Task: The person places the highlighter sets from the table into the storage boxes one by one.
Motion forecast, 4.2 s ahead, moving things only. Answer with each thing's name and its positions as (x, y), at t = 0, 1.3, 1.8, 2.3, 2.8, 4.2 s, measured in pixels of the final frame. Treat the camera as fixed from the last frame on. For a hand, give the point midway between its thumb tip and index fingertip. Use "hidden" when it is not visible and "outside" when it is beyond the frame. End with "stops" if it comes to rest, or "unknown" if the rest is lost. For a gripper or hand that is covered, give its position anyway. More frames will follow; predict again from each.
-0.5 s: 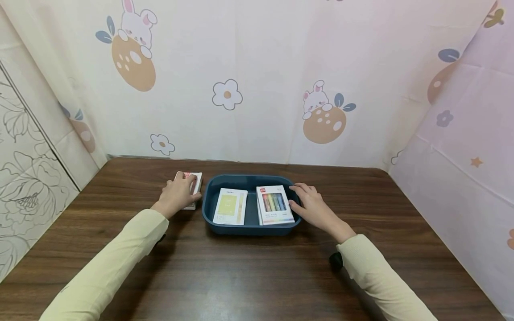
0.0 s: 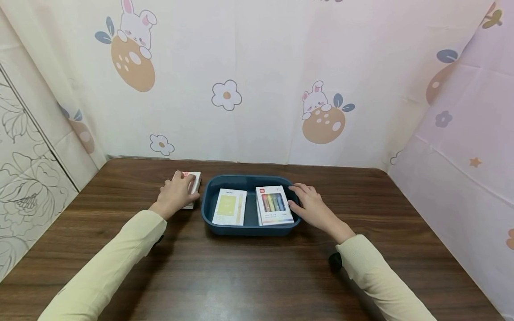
white highlighter box with red logo: (188, 189) (194, 175) (207, 176) (222, 182) (231, 188) hidden
left hand: (202, 186) (211, 173) (227, 176) (243, 184) (251, 190) unknown

